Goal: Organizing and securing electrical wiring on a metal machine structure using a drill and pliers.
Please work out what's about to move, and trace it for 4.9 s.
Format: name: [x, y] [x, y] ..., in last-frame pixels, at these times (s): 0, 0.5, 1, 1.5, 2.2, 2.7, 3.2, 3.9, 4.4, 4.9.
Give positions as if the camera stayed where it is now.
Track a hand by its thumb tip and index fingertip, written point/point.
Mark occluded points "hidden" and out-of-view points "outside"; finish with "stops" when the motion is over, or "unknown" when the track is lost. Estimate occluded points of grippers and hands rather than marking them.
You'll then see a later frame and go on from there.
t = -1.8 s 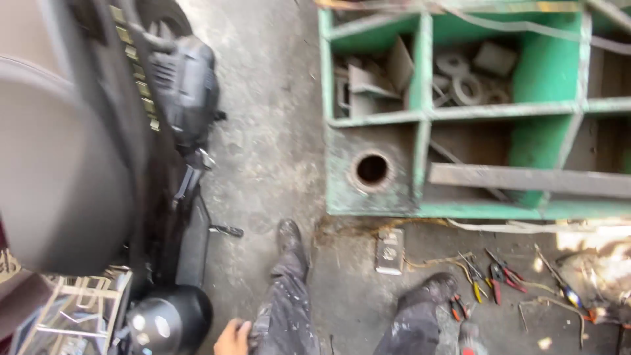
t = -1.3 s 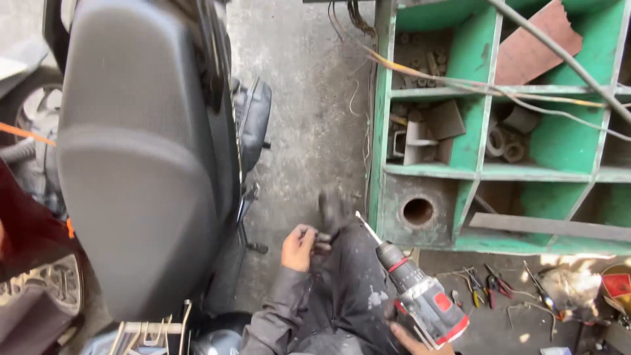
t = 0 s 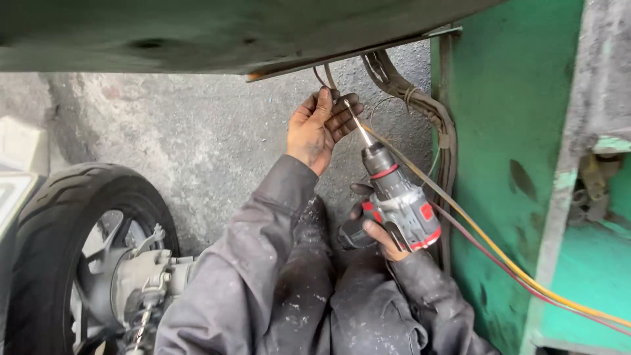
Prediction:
grey and red cordless drill: [396, 204] [397, 204] [367, 211] [365, 210] [365, 193] [364, 184] [366, 203] [369, 204] [353, 206] [348, 203]
small metal screw: [344, 101] [349, 104] [342, 106] [346, 114] [336, 96] [333, 71] [348, 69] [335, 80] [330, 75] [327, 80]
left hand: [324, 93]/[336, 98] [339, 94]/[349, 98] [338, 98]/[346, 103] [337, 108]/[350, 114] [328, 100]/[347, 96] [302, 117]/[309, 116] [358, 168]/[346, 140] [325, 97]/[334, 84] [355, 198]/[336, 154] [359, 191]/[347, 165]
right hand: [364, 224]/[372, 181] [365, 215]/[376, 180] [355, 208]/[369, 180] [350, 199]/[355, 176] [359, 182]/[346, 168] [355, 183]/[343, 170] [362, 209]/[354, 198] [356, 193]/[350, 184] [360, 191]/[354, 183] [364, 179]/[348, 177]

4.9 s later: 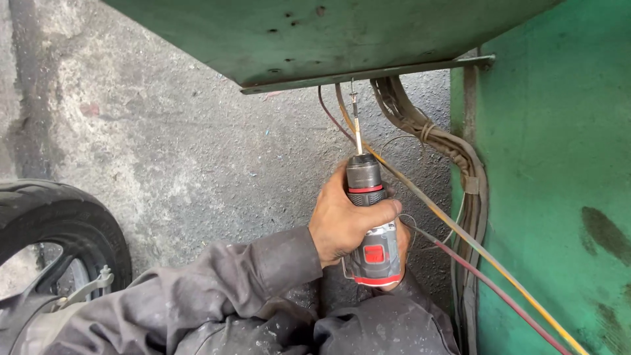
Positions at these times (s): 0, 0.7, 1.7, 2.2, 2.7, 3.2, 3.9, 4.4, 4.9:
grey and red cordless drill: [372, 229] [371, 228] [366, 225] [373, 206] [373, 216] [372, 216] [367, 211] [363, 206] [362, 209]
small metal screw: [352, 88] [353, 86] [354, 92] [354, 97] [354, 105] [356, 96] [358, 84] stops
left hand: [397, 207]/[377, 177] [393, 204]/[378, 169] [402, 253]/[365, 193] [398, 240]/[374, 200] [415, 241]/[352, 216] [408, 218]/[362, 208] [399, 211]/[359, 194] [394, 211]/[357, 195] [393, 212]/[360, 197]
right hand: [389, 203]/[368, 202] [390, 204]/[369, 201] [369, 213]/[366, 200] [372, 223]/[380, 191] [375, 245]/[388, 204] [394, 223]/[393, 197] [389, 220]/[395, 189] [388, 218]/[392, 192] [385, 219]/[392, 195]

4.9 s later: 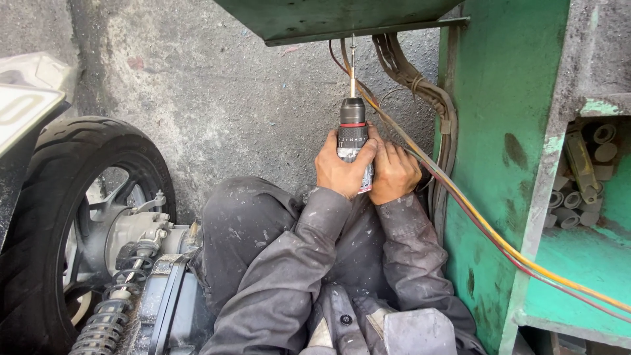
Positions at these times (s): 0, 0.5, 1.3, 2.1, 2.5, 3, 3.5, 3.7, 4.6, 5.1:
left hand: [374, 143]/[352, 135] [372, 144]/[350, 135] [372, 143]/[350, 134] [371, 143]/[351, 134] [371, 143]/[351, 134] [371, 139]/[352, 130] [369, 139]/[351, 131] [370, 137]/[351, 127] [373, 133]/[352, 126] [368, 132]/[353, 124]
right hand: [372, 154]/[378, 134] [370, 155]/[374, 128] [370, 153]/[376, 127] [370, 153]/[376, 131] [370, 155]/[376, 130] [369, 149]/[374, 122] [370, 153]/[374, 125] [371, 150]/[374, 121] [370, 150]/[379, 125] [373, 149]/[375, 119]

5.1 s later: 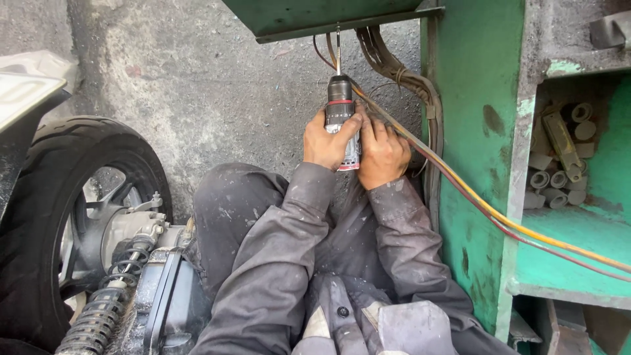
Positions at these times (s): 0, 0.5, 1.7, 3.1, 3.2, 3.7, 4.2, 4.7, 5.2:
grey and red cordless drill: [341, 121] [339, 121] [339, 187] outside outside outside outside stops
left hand: [357, 117]/[343, 112] [356, 116]/[344, 109] outside outside outside [252, 293]/[236, 271] outside/[332, 301] outside outside
right hand: [364, 136]/[364, 106] [364, 135]/[363, 105] [341, 203]/[352, 166] outside outside unknown

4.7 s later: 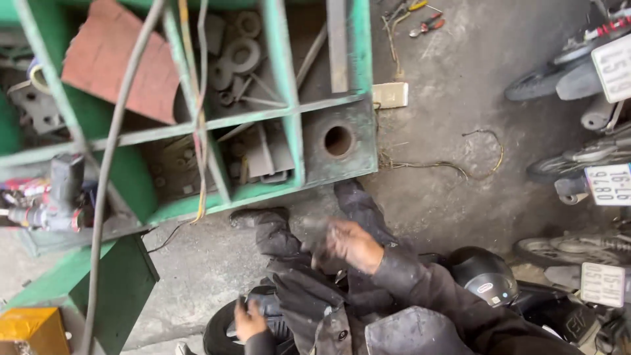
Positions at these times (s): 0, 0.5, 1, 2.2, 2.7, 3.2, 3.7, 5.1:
orange-handled cutting pliers: [428, 26] [428, 26] [428, 26] [426, 30] [447, 76] [451, 71] [451, 75] [460, 48]
yellow-handled pliers: [408, 9] [408, 9] [408, 9] [408, 9] [414, 5] [410, 20] [439, 6] [460, 28]
left hand: [253, 300]/[239, 298] [312, 269]/[302, 263] [359, 188]/[349, 183] [456, 78]/[449, 78] [445, 63]/[442, 63] [444, 57]/[444, 59] [450, 57]/[451, 61] [456, 27]/[450, 27]
right hand: [333, 232]/[306, 227] [468, 189]/[470, 185] [541, 133]/[539, 127] [442, 32]/[439, 21] [429, 5]/outside [423, 28]/[424, 14] [446, 9]/[449, 2] outside

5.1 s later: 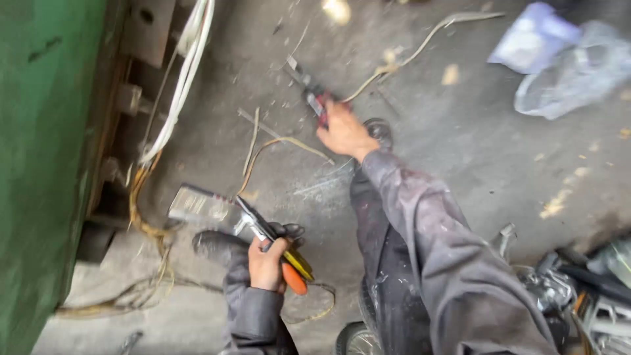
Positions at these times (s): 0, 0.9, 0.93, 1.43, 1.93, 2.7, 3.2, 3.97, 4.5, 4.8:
orange-handled cutting pliers: [276, 258] [358, 247] [360, 244] [371, 224] hidden hidden hidden outside hidden hidden
yellow-handled pliers: [281, 247] [374, 253] [377, 251] [385, 225] [357, 286] [353, 314] outside outside hidden hidden
red-handled crimping tool: [321, 106] [387, 221] [389, 218] [401, 183] [352, 262] [341, 288] outside outside hidden hidden
red-handled long-nose pliers: [307, 85] [364, 184] [367, 180] [377, 146] [329, 235] [323, 262] outside outside hidden hidden
dirty grey rag: hidden hidden hidden outside outside outside [454, 247] outside outside hidden
left hand: [285, 234]/[280, 224] [382, 240]/[372, 210] [383, 239]/[376, 209] [388, 211]/[385, 190] [359, 274]/[356, 258] [352, 307]/[358, 290] unknown
right hand: [322, 121]/[327, 96] [406, 235]/[401, 201] [411, 232]/[406, 198] [440, 164]/[422, 122] outside outside [500, 343]/[535, 321] outside outside unknown

